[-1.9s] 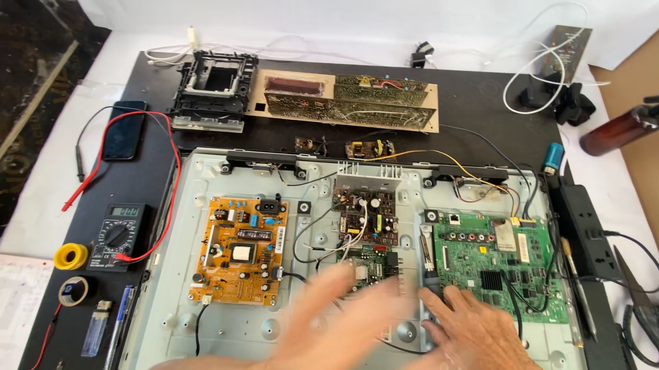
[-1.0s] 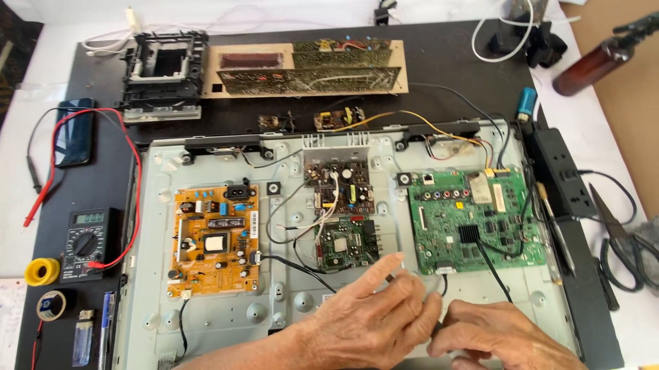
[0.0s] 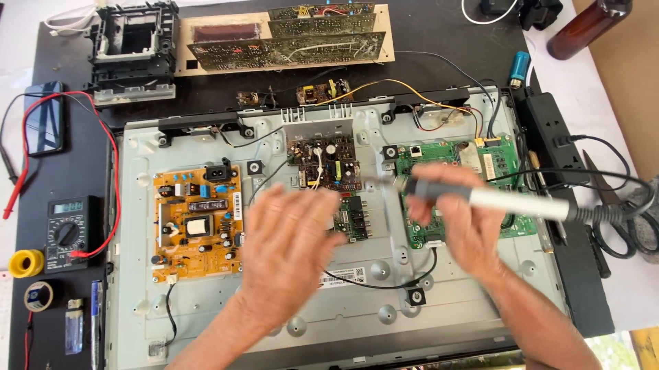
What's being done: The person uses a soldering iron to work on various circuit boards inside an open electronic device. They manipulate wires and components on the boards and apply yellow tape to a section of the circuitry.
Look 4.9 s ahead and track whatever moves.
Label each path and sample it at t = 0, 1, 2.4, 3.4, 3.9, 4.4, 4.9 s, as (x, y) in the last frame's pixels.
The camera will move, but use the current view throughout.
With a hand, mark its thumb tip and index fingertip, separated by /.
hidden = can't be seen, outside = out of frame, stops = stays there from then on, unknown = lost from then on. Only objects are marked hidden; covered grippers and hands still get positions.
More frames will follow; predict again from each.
white and grey soldering iron: (494, 198) (495, 172) (540, 132) (507, 156) (488, 155) (544, 128) (607, 198)
left hand: (351, 229)/(333, 194) (316, 183)/(307, 165) (312, 189)/(299, 174) (309, 186)/(295, 168) (308, 195)/(294, 175) (299, 184)/(290, 169) (300, 187)/(295, 170)
right hand: (445, 196)/(425, 172) (435, 160)/(436, 151) (507, 137)/(481, 151) (453, 153)/(449, 145) (446, 149)/(440, 146) (492, 130)/(483, 129) (587, 226)/(575, 208)

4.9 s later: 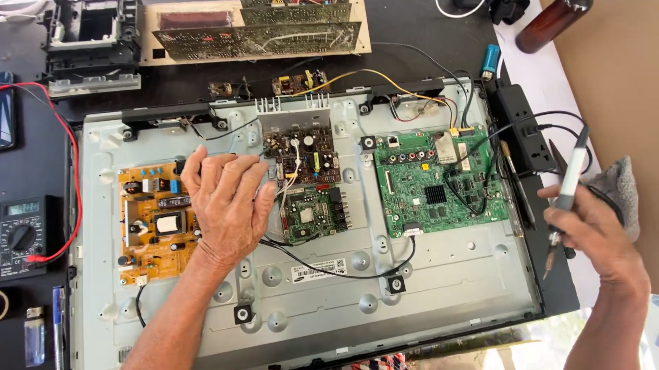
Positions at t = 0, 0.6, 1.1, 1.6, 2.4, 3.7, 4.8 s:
white and grey soldering iron: (568, 187) (532, 179) (567, 179) (521, 167) (421, 139) (401, 174) (392, 170)
left hand: (272, 183)/(267, 166) (286, 186)/(278, 167) (280, 184)/(274, 167) (271, 184)/(266, 164) (268, 179)/(266, 159) (319, 236)/(285, 203) (295, 209)/(275, 197)
right hand: (552, 214)/(540, 197) (518, 204)/(548, 211) (552, 202)/(556, 208) outside/(603, 165) (367, 151)/(371, 143) (354, 172)/(358, 166) (349, 172)/(355, 167)

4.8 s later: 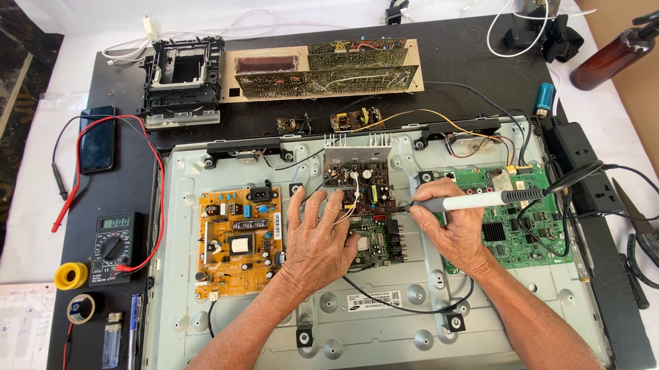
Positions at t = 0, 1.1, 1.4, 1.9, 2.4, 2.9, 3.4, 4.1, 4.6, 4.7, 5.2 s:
white and grey soldering iron: (457, 202) (458, 199) (454, 204) (456, 200) (479, 195) (476, 199) (476, 201) (471, 199) (469, 199) (471, 199) (540, 187)
left hand: (357, 234)/(340, 222) (362, 221)/(350, 199) (354, 164)/(341, 120) (356, 168)/(349, 140) (391, 242)/(374, 183) (369, 245)/(386, 225) (360, 238)/(366, 228) (364, 235)/(363, 222) (371, 237)/(365, 220) (374, 240)/(364, 219) (397, 275)/(368, 221)
right hand: (413, 202)/(419, 198) (412, 200)/(419, 195) (411, 202)/(417, 197) (410, 201)/(417, 196) (434, 192)/(439, 191) (432, 196)/(435, 195) (434, 199)/(435, 198) (429, 198)/(429, 196) (428, 198)/(428, 196) (429, 199)/(430, 196) (480, 186)/(479, 180)

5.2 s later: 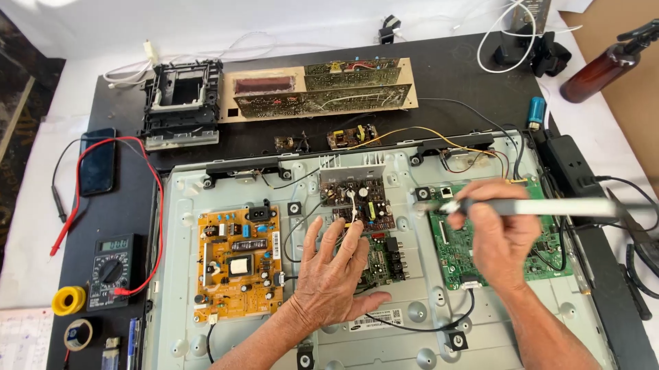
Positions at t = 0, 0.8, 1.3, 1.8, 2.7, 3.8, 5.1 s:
white and grey soldering iron: (530, 208) (463, 213) (458, 211) (464, 213) (462, 215) (457, 218) (488, 213)
left hand: (393, 298)/(363, 243) (392, 299)/(360, 238) (390, 292)/(360, 239) (391, 289)/(359, 240) (390, 285)/(359, 238) (388, 280)/(358, 235) (375, 269)/(355, 238)
right hand: (472, 206)/(470, 201) (421, 218)/(421, 217) (420, 215)/(420, 217) (422, 218)/(421, 216) (419, 219)/(420, 216) (415, 222)/(415, 218) (441, 215)/(439, 212)

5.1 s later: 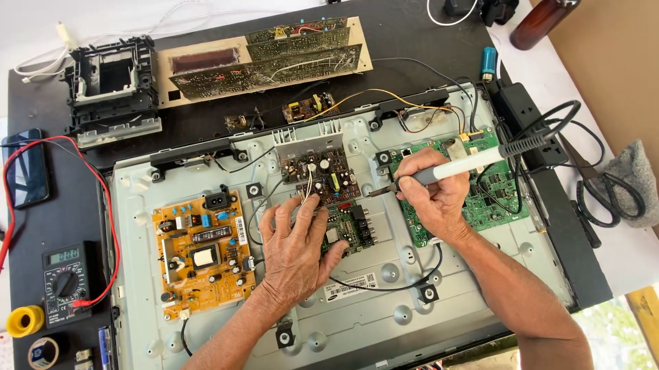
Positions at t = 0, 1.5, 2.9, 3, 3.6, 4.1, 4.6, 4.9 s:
white and grey soldering iron: (449, 169) (426, 180) (483, 148) (477, 149) (452, 162) (453, 163) (449, 169) (451, 169)
left hand: (346, 239)/(323, 211) (356, 252)/(326, 208) stops
right hand: (404, 177)/(403, 174) (384, 186)/(384, 181) (437, 149)/(442, 150) (434, 151)/(440, 150) (423, 159)/(430, 148) (425, 158)/(430, 156) (419, 163)/(423, 166) (423, 162)/(426, 167)

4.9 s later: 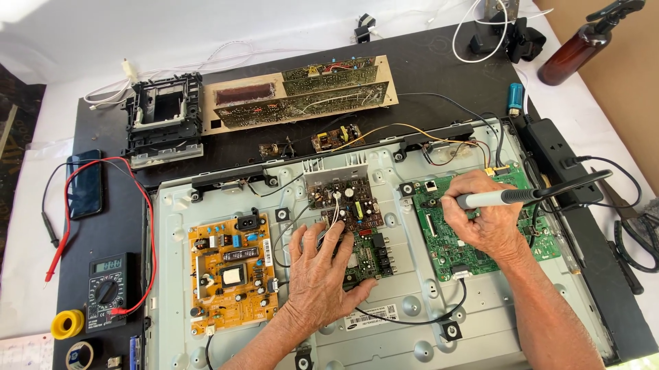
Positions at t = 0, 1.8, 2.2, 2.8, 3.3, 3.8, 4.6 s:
white and grey soldering iron: (476, 200) hidden hidden (478, 195) (519, 187) (507, 179) (472, 199)

